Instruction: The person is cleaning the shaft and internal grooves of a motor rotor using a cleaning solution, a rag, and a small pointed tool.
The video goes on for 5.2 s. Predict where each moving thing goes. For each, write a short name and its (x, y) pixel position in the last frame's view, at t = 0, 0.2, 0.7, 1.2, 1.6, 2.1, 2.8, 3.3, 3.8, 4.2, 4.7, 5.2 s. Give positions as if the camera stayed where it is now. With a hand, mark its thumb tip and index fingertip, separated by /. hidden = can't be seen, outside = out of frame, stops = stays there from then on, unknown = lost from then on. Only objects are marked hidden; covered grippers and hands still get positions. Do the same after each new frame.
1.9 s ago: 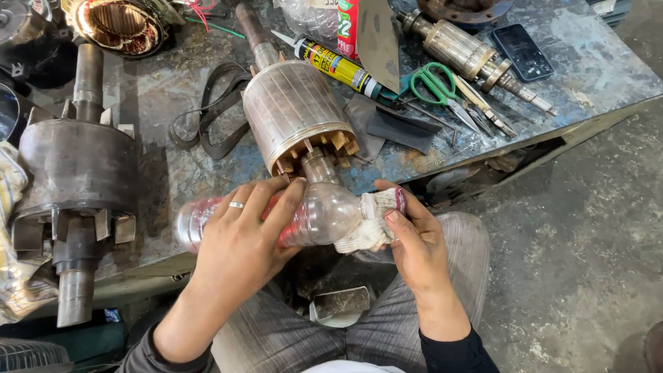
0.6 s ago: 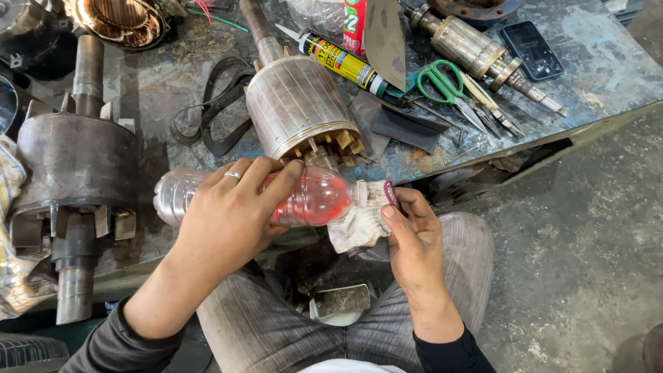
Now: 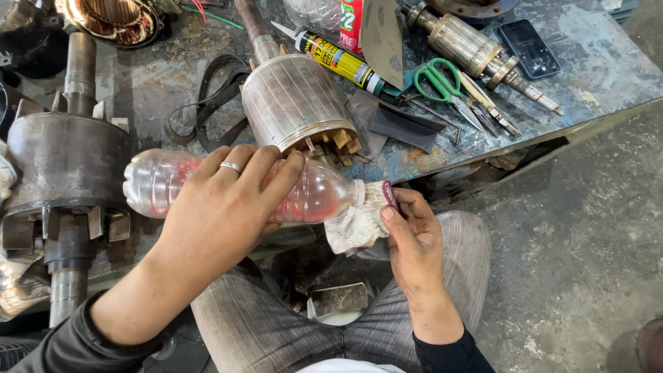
clear plastic bottle with red liquid: (243, 190) (240, 187) (242, 187) (240, 189) (238, 191) (246, 184) (158, 139) (171, 135) (173, 138) (174, 137) (173, 137) (165, 137)
white work-glove rag with purple cuff: (358, 220) (358, 220) (358, 220) (358, 219) (357, 217) (370, 202) (372, 197) (371, 128) (341, 144) (353, 147) (361, 145) (382, 144)
left hand: (273, 203)/(293, 156) (268, 178)/(295, 153) (274, 184)/(297, 158) (273, 190)/(294, 160) (269, 193)/(288, 160) (262, 205)/(227, 159) (194, 137)/(114, 131) (222, 172)/(174, 155) (224, 174)/(173, 155) (223, 173)/(173, 156) (224, 172)/(171, 155) (220, 204)/(185, 191)
right hand: (387, 211)/(386, 195) (386, 212)/(387, 194) (386, 213)/(385, 194) (386, 210)/(386, 191) (383, 210)/(383, 190) (394, 188)/(401, 175) (366, 179)/(381, 169) (368, 122)/(370, 113) (337, 137)/(341, 134) (346, 136)/(360, 122) (350, 138)/(363, 117) (387, 125)/(386, 113)

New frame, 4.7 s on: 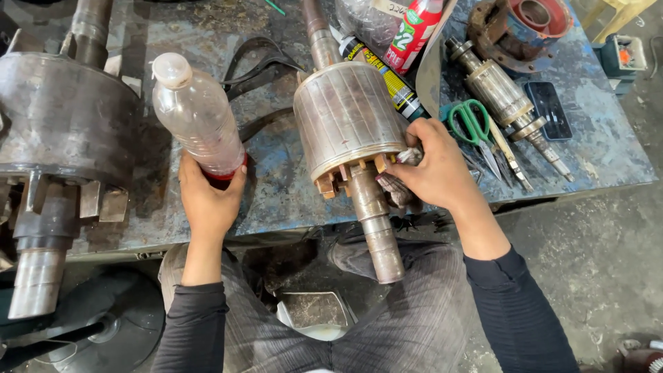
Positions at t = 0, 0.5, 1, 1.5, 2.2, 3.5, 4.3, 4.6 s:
white work-glove rag with purple cuff: (401, 176) (429, 183) (406, 187) (413, 184) (411, 187) (402, 193) (404, 192) (417, 192)
left hand: (243, 169)/(190, 139) (246, 209)/(213, 189) (401, 234)/(398, 236) (400, 238)/(396, 234) (394, 241)/(393, 236) stops
right hand: (391, 166)/(410, 149) (439, 166)/(440, 154) (391, 172)/(413, 157) (402, 168)/(416, 160) (394, 171)/(407, 159) (386, 181)/(410, 174) (385, 173)/(411, 174) (402, 162)/(412, 173)

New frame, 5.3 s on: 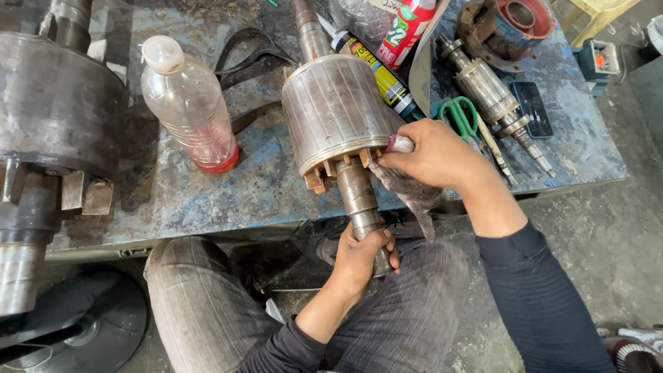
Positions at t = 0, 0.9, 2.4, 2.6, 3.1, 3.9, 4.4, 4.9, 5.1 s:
white work-glove rag with purple cuff: (406, 180) (409, 182) (388, 160) (394, 164) (404, 164) (407, 186) (456, 251) (445, 241) (423, 233)
left hand: (386, 232)/(384, 224) (384, 232)/(383, 224) (382, 232)/(381, 224) (381, 233)/(380, 225) (381, 232)/(381, 224) (383, 233)/(374, 230) (453, 285)/(450, 251) (450, 241)/(436, 230) (409, 228)/(414, 215)
right hand: (382, 159)/(405, 165) (395, 153)/(404, 169) (380, 160)/(389, 133) (381, 159)/(385, 142) (405, 154)/(394, 148) (408, 175)/(409, 171) (465, 268)/(448, 247) (447, 270)/(440, 234) (432, 222)/(435, 217)

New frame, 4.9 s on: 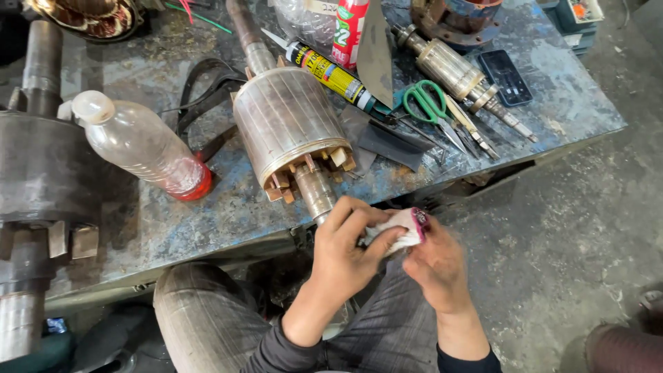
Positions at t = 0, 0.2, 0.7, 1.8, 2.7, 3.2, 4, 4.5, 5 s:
white work-glove rag with purple cuff: (399, 229) (386, 224) (353, 187) (333, 157) (348, 145) (338, 158) (341, 163) (330, 155) (358, 96)
left hand: (401, 229)/(386, 220) (364, 222)/(364, 209) (347, 229)/(295, 192) (330, 179)/(329, 179) (341, 205)/(333, 206) (339, 206)/(330, 210) (337, 209)/(329, 212) (334, 209)/(324, 215) (332, 207)/(325, 210)
right hand: (405, 258)/(398, 222) (392, 212)/(396, 206) (337, 164)/(346, 154) (334, 154)/(333, 162) (336, 157)/(348, 137) (329, 166)/(334, 147) (351, 154)/(323, 124) (351, 159)/(304, 120) (342, 116)/(343, 91)

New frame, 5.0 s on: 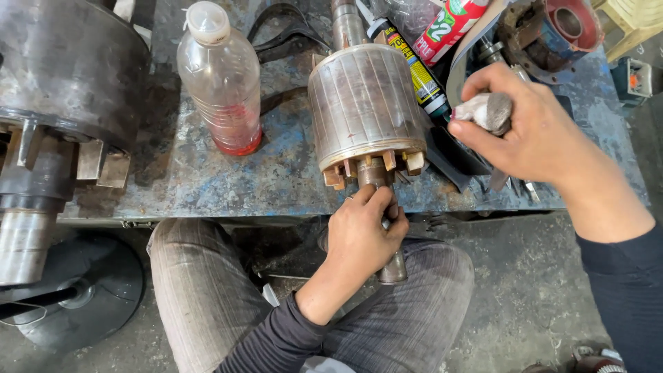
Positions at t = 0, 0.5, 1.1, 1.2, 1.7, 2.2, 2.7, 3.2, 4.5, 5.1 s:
white work-glove rag with purple cuff: (483, 114) (430, 166) (422, 163) (428, 160) (436, 161) (424, 150) (418, 162) (409, 192) (423, 216) (427, 219)
left hand: (395, 214)/(389, 215) (397, 211)/(387, 218) (399, 217)/(389, 219) (400, 217)/(390, 220) (404, 214)/(395, 222) (400, 214)/(392, 224) (394, 214)/(381, 222) (393, 220)/(381, 221) (426, 234)/(408, 247) (421, 235)/(411, 244)
right hand: (455, 128)/(466, 102) (409, 174)/(412, 154) (413, 171)/(425, 154) (416, 168)/(434, 151) (418, 167)/(426, 141) (420, 166)/(413, 127) (397, 159)/(398, 146) (415, 199)/(405, 180) (423, 258)/(429, 241) (416, 251)/(426, 239)

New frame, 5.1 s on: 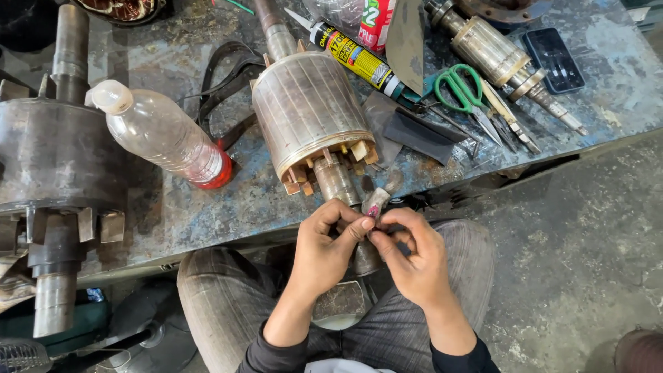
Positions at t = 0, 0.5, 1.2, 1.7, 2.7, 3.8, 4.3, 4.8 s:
white work-glove rag with purple cuff: (376, 202) (373, 214) (393, 214) (355, 170) (356, 166) (332, 151) (339, 147) (391, 152)
left hand: (370, 219)/(363, 229) (366, 215)/(358, 231) (405, 235)/(401, 236) (347, 223)/(334, 197) (370, 237)/(333, 189) (362, 233)/(319, 187) (366, 237)/(327, 185) (366, 241)/(334, 187)
right hand: (375, 236)/(380, 221) (370, 257)/(375, 230) (386, 279)/(371, 261) (358, 200)/(341, 163) (353, 178)/(367, 207) (306, 166)/(340, 183) (319, 161)/(344, 187) (404, 135)/(399, 166)

